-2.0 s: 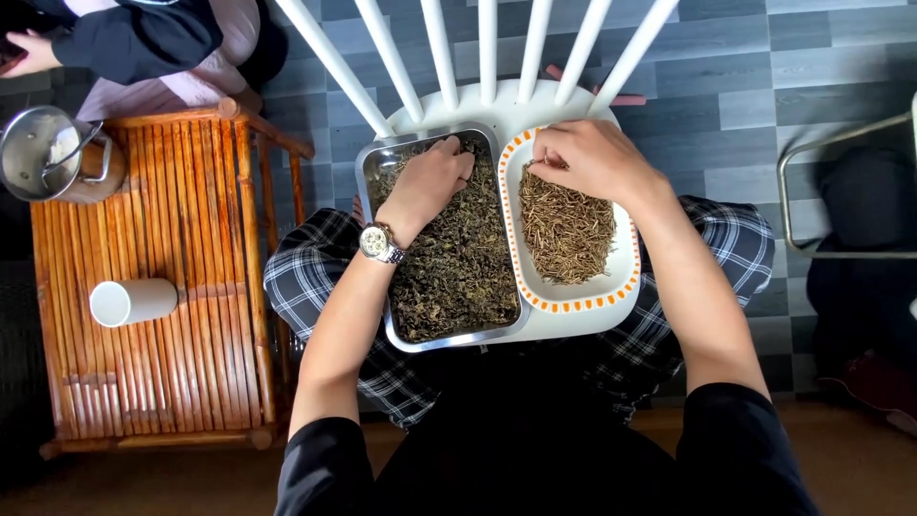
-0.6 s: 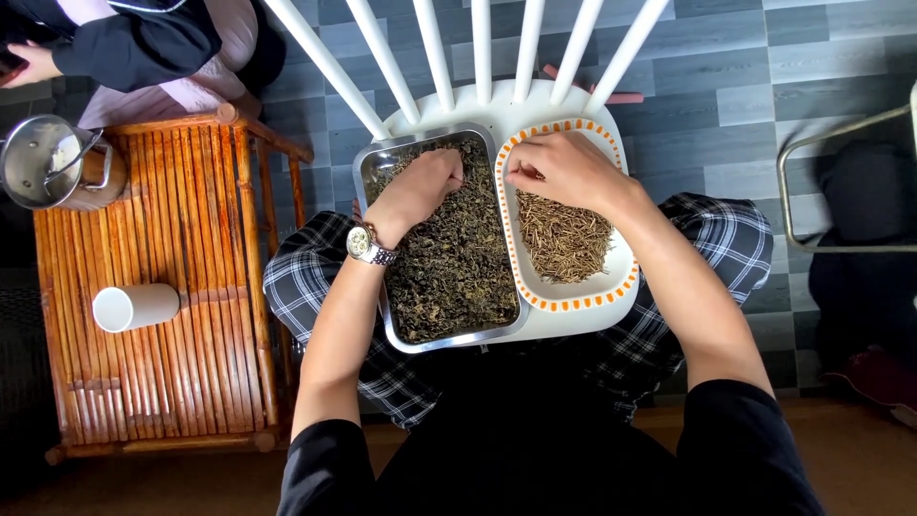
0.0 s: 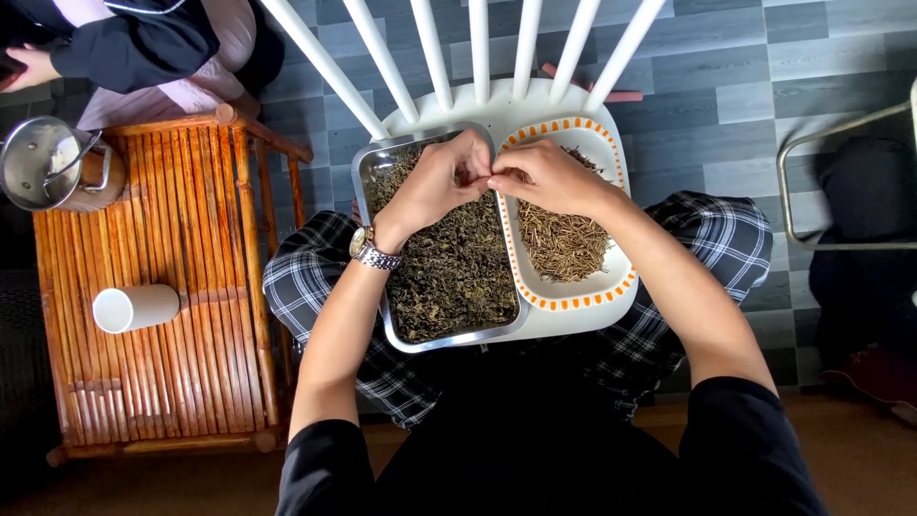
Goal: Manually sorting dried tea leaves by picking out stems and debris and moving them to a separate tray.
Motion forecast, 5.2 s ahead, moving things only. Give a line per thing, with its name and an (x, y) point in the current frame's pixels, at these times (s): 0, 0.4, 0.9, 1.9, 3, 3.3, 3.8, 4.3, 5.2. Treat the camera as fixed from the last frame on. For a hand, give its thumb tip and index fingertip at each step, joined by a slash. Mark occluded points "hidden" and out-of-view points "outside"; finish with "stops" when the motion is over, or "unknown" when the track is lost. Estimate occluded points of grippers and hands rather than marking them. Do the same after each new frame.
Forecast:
left hand: (490, 179)/(489, 163) (485, 182)/(487, 169) (486, 185)/(490, 167) (489, 179)/(488, 164) (509, 163)/(505, 173) (453, 173)/(451, 168) (459, 171)/(451, 165) (461, 186)/(455, 164) (458, 169)/(448, 168)
right hand: (498, 180)/(497, 186) (497, 180)/(497, 181) (502, 176)/(505, 181) (536, 165)/(544, 172) (544, 148)/(554, 145) (537, 149)/(546, 147) (533, 152)/(542, 152) stops

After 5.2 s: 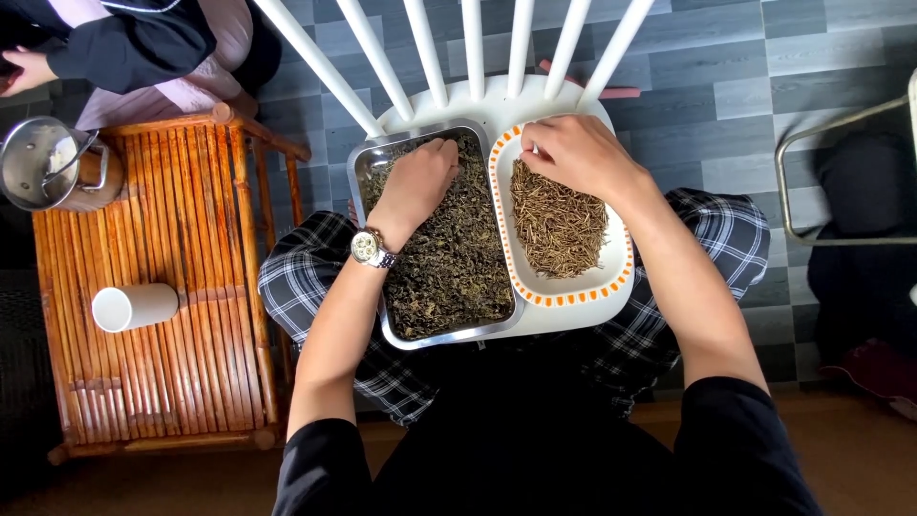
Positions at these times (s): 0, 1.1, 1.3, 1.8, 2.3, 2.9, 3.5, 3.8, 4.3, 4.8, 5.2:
left hand: (458, 167)/(448, 166) (459, 175)/(455, 172) (460, 189)/(442, 166) (459, 228)/(449, 174) (448, 179)/(460, 177) (428, 178)/(433, 159) (451, 212)/(441, 205) (450, 208)/(440, 202) (457, 205)/(449, 201) (462, 208)/(462, 203) (468, 200)/(467, 197)
right hand: (529, 150)/(544, 154) (526, 153)/(539, 159) (527, 153)/(539, 158) (524, 157)/(535, 162) (524, 157)/(538, 164) (519, 161)/(532, 164) (517, 159)/(527, 160) (521, 156)/(531, 161) (478, 199)/(485, 193) (474, 203)/(472, 199) (474, 199)/(477, 197)

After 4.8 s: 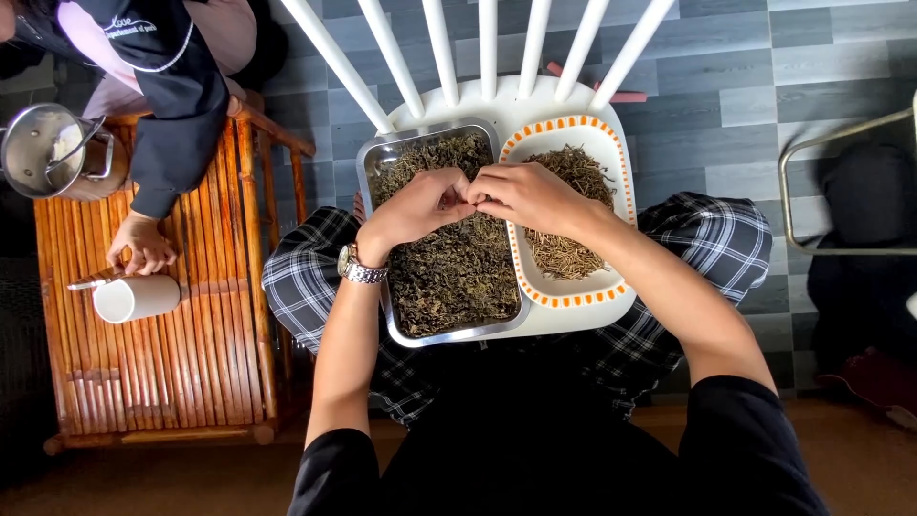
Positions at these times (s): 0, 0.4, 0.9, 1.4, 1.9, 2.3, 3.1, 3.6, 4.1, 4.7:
left hand: (469, 209)/(468, 204) (476, 201)/(474, 198) (438, 172)/(444, 166) (448, 191)/(438, 187) (454, 219)/(435, 194) (445, 177)/(435, 184) (445, 255)/(424, 168) (446, 226)/(438, 189) (440, 215)/(438, 182) (435, 190)/(434, 174)
right hand: (480, 204)/(479, 201) (481, 200)/(484, 199) (488, 207)/(494, 199) (469, 224)/(468, 201) (468, 207)/(465, 205) (483, 193)/(466, 191) (486, 260)/(439, 176) (471, 229)/(451, 191) (465, 210)/(445, 181) (461, 193)/(446, 176)

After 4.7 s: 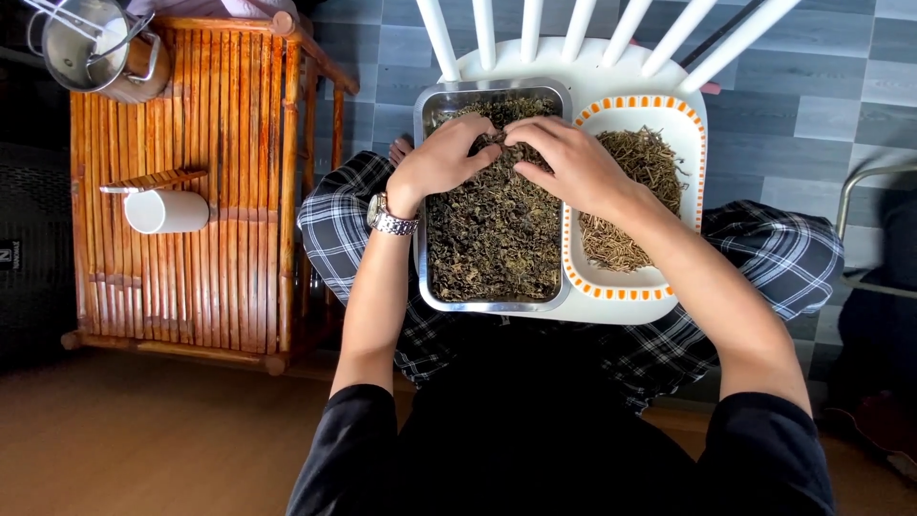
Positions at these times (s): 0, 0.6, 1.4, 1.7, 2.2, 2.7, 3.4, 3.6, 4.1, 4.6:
small dried tea stem: hidden hidden hidden hidden hidden (511, 170) (531, 167) (555, 158) hidden hidden
left hand: (494, 151)/(494, 133) (490, 141)/(494, 140) (488, 198)/(493, 185) (487, 191)/(489, 186) (492, 186)/(483, 188) (499, 169)/(485, 174) (502, 152)/(488, 164) (498, 161)/(495, 157) (506, 164)/(485, 163) (498, 171)/(499, 157)
right hand: (520, 159)/(507, 137) (516, 189)/(518, 161) (527, 165)/(526, 157) (524, 175)/(526, 169) (521, 173)/(527, 172) (524, 167)/(530, 167) (538, 162)/(544, 168) (562, 154)/(565, 160) (620, 146)/(619, 141) (629, 155)/(622, 147)

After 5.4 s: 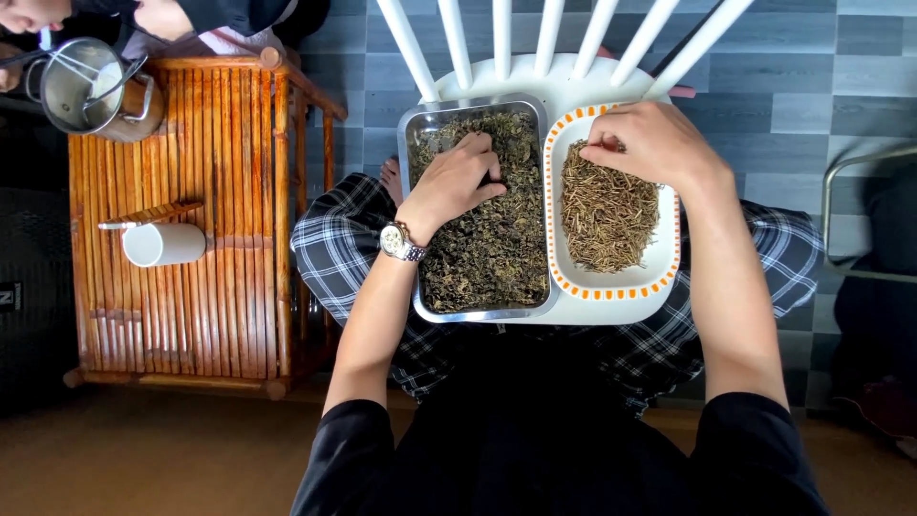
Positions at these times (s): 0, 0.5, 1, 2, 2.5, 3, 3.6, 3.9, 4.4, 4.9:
small dried tea stem: hidden hidden hidden hidden hidden hidden hidden (490, 210) (497, 220) (510, 223)
left hand: (498, 191)/(486, 180) (497, 181)/(485, 182) (496, 216)/(498, 218) (497, 235)/(497, 235) (476, 229)/(480, 232) (471, 233)/(475, 229) (471, 234)/(483, 224) (473, 228)/(476, 222) (485, 223)/(485, 219) (505, 229)/(509, 226)
right hand: (592, 155)/(601, 148) (586, 174)/(594, 174) (523, 229)/(522, 225) (504, 226)/(506, 231) (577, 217)/(579, 214) (510, 210)/(514, 203) (504, 200)/(502, 195) (505, 204)/(504, 208) (511, 220)/(509, 207) (516, 223)/(512, 215)

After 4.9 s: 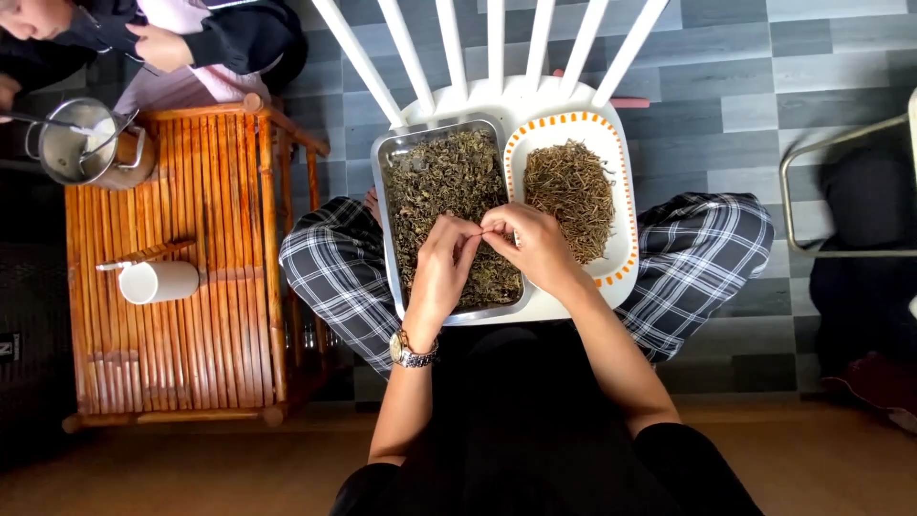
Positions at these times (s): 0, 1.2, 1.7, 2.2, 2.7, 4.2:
left hand: (476, 238)/(479, 234) (470, 282)/(433, 228) (476, 276)/(455, 221) (460, 233)/(465, 222) (455, 181)/(467, 148) (482, 209)/(472, 191)
right hand: (488, 232)/(483, 224) (561, 220)/(558, 219) (573, 219)/(578, 223) (571, 224)/(573, 226) stops

